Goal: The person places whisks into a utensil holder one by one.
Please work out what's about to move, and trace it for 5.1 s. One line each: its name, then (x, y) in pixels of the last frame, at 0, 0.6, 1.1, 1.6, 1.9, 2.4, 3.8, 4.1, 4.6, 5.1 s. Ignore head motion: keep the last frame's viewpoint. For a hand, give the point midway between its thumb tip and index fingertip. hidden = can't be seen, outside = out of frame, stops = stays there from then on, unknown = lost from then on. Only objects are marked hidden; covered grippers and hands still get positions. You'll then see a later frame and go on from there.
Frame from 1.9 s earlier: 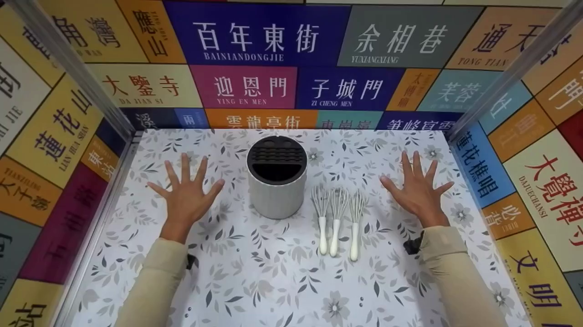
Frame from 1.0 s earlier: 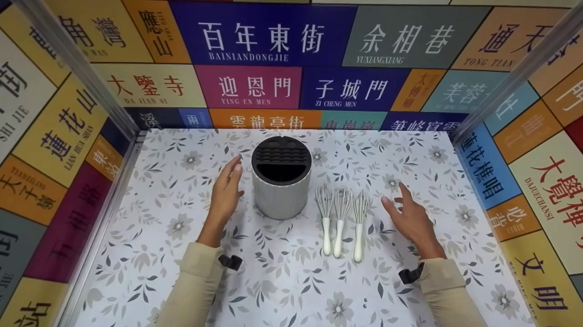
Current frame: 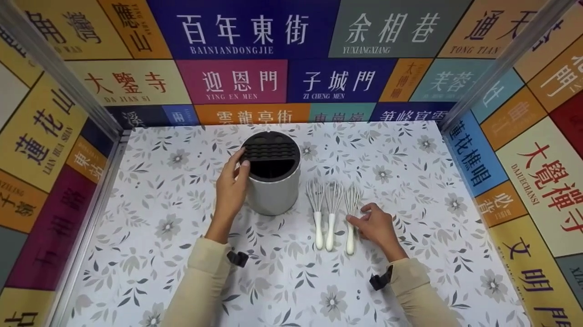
white-handled wire whisk: (351, 218) (352, 218) (353, 213) (348, 201) (341, 188) (333, 170) (312, 129) (306, 129) (302, 132) (298, 134)
right hand: (359, 209) (356, 219) (357, 215) (351, 200) (345, 187) (335, 169) (312, 131) (307, 130) (302, 132) (298, 137)

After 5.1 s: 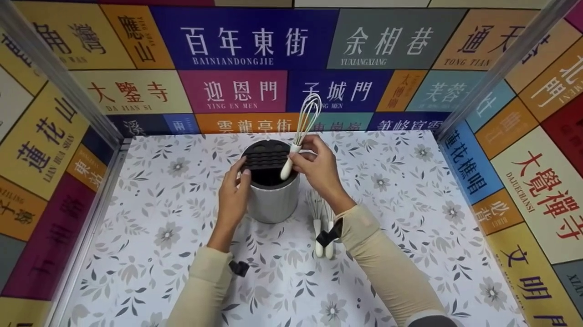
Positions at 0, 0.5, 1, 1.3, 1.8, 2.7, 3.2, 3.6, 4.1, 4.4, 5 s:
white-handled wire whisk: (298, 143) (297, 148) (293, 156) (291, 160) (289, 166) stops
right hand: (298, 145) (297, 146) (295, 146) (294, 145) (295, 146) (302, 147) (326, 147) (340, 163) (342, 185) (343, 192) (343, 207)

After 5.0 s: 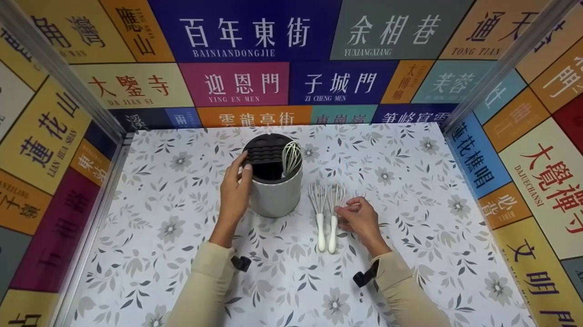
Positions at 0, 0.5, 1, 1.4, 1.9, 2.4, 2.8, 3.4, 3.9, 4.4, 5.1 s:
white-handled wire whisk: (333, 216) (333, 216) (335, 216) (337, 216) (339, 215) (338, 213) (338, 210) (338, 204) (337, 197) (337, 186) (330, 171)
right hand: (346, 201) (342, 208) (341, 212) (341, 210) (344, 207) (344, 205) (343, 201) (343, 196) (344, 189) (344, 178) (336, 164)

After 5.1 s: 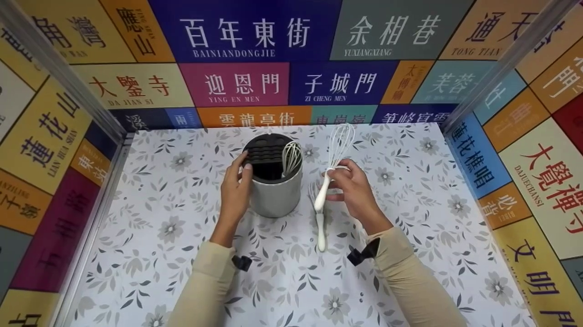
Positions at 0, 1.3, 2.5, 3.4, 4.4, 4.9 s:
white-handled wire whisk: (330, 171) (295, 141) (286, 157) (286, 159) (281, 165) (278, 167)
right hand: (336, 164) (298, 138) (291, 143) (291, 137) (293, 149) (300, 160)

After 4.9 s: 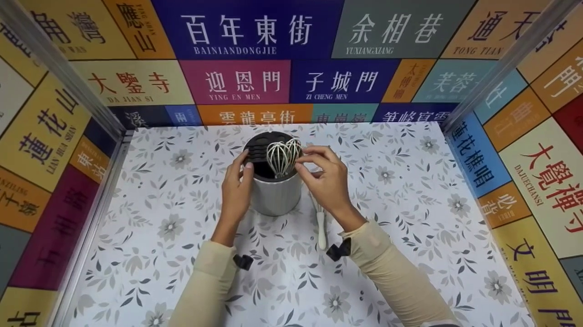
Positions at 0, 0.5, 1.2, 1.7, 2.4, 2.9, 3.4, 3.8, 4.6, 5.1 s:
white-handled wire whisk: (321, 213) (321, 213) (321, 213) (321, 213) (321, 213) (321, 214) (322, 213) (322, 209) (320, 195) (314, 177)
right hand: (301, 159) (327, 163) (334, 182) (333, 191) (327, 203) (324, 210) (324, 210) (325, 205) (323, 189) (317, 171)

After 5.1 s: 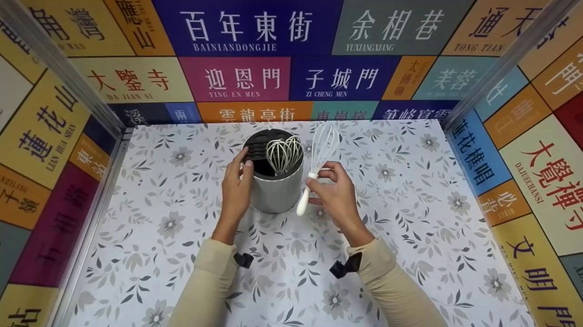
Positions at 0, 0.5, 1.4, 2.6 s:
white-handled wire whisk: (313, 174) (292, 152) (261, 143) (259, 159)
right hand: (317, 168) (296, 148) (267, 140) (264, 136)

